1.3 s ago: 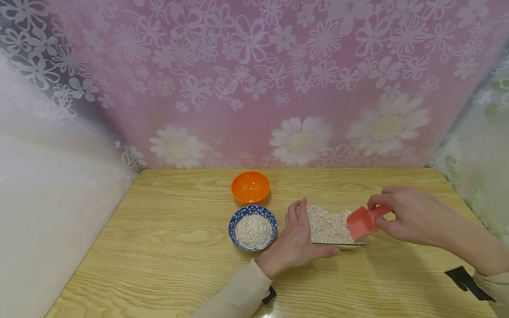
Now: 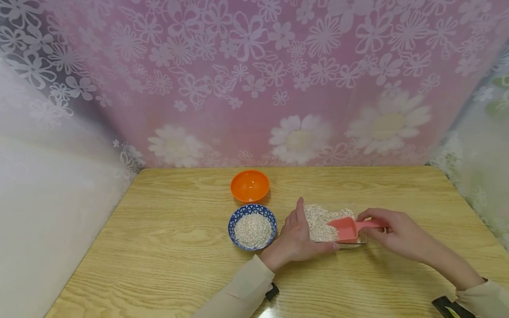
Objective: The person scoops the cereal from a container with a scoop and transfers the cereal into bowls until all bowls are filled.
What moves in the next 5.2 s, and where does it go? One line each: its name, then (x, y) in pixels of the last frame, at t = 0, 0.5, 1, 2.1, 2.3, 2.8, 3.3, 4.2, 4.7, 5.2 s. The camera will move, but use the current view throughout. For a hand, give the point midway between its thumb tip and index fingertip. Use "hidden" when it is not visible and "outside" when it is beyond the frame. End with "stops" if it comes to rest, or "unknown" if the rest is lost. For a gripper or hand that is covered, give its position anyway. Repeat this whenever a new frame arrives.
pink plastic scoop: (351, 229) (345, 224) (345, 222) (353, 205) (350, 203) (336, 201) (317, 204) (280, 212) (266, 212) (271, 211)
right hand: (361, 225) (356, 223) (357, 220) (372, 207) (369, 206) (355, 203) (337, 205) (295, 211) (278, 210) (285, 210)

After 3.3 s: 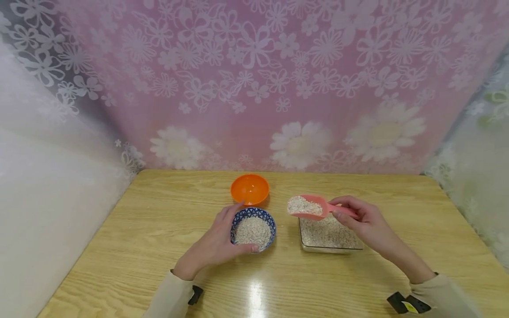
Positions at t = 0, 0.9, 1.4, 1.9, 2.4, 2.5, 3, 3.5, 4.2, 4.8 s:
pink plastic scoop: (317, 208) (280, 214) (267, 215) (272, 213) (266, 215) (266, 215) (265, 215) (266, 209) (300, 209) (338, 214)
right hand: (336, 209) (295, 215) (279, 213) (286, 213) (277, 214) (277, 215) (277, 214) (281, 208) (317, 209) (357, 216)

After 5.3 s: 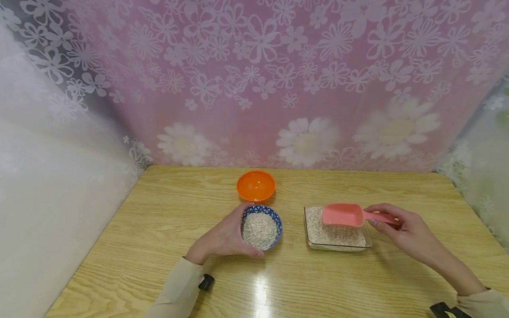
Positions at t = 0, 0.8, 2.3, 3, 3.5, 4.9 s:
pink plastic scoop: (353, 216) (353, 219) (350, 224) (348, 224) (347, 224) (353, 221)
blue patterned bowl: (260, 228) (230, 215) (206, 198) stops
orange plastic bowl: (256, 186) (256, 186) (256, 186) (258, 186) (263, 198) (270, 228)
left hand: (264, 226) (234, 213) (262, 179) (266, 181) (271, 193) (294, 216)
right hand: (372, 216) (371, 221) (367, 224) (364, 224) (364, 224) (370, 221)

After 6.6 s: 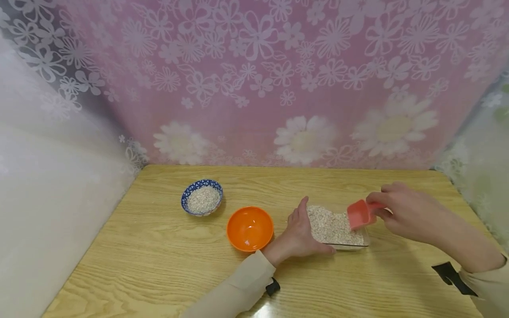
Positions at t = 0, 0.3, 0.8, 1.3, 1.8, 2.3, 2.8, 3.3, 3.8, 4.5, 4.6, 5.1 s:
pink plastic scoop: (363, 213) (358, 212) (351, 218) (342, 222) (346, 223) (353, 215) (356, 211) (354, 210) (349, 214) (318, 210) (311, 210) (288, 213)
orange plastic bowl: (250, 229) (250, 229) (250, 229) (250, 229) (250, 229) (250, 229) (250, 229) (252, 230) (258, 229) (270, 224) stops
left hand: (326, 221) (325, 221) (326, 222) (326, 221) (326, 221) (326, 221) (295, 209) (259, 228) (264, 227) (276, 224) stops
right hand: (374, 210) (367, 208) (363, 215) (353, 222) (359, 221) (371, 214) (375, 213) (373, 212) (367, 216) (337, 211) (330, 212) (303, 212)

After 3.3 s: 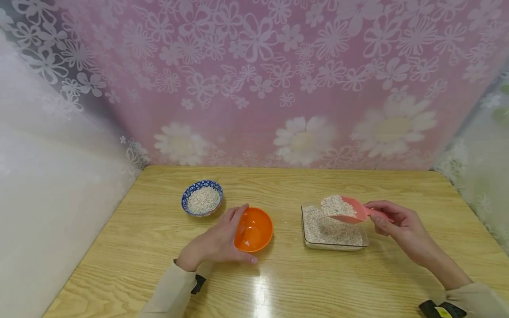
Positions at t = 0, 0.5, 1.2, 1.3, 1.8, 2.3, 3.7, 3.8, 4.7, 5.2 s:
pink plastic scoop: (353, 210) (348, 215) (317, 210) (311, 210) (288, 214) (285, 215) (335, 212) (336, 216) (357, 221) (361, 221)
orange plastic bowl: (251, 230) (257, 229) (270, 224) (271, 224) (271, 223) (271, 224) (261, 220) stops
left hand: (259, 228) (263, 228) (276, 224) (275, 224) (276, 224) (275, 223) (276, 207) (280, 206) (326, 219) (324, 220)
right hand: (372, 212) (367, 216) (336, 211) (329, 212) (303, 213) (300, 215) (351, 216) (352, 220) (373, 221) (373, 219)

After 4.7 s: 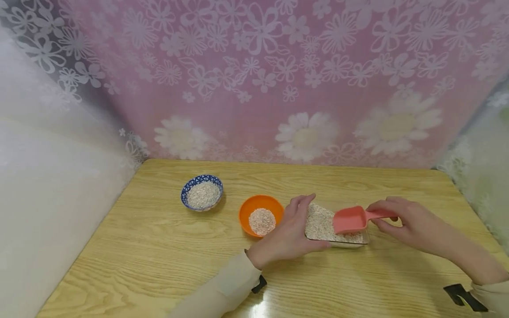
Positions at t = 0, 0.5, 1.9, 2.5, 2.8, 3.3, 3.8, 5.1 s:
pink plastic scoop: (359, 219) (363, 220) (340, 222) (344, 221) (350, 218) (361, 207) (354, 203) (301, 202)
left hand: (328, 217) (326, 218) (327, 217) (327, 217) (327, 217) (329, 214) (314, 205) (267, 213)
right hand: (375, 219) (375, 217) (350, 224) (357, 223) (366, 219) (379, 211) (373, 209) (318, 205)

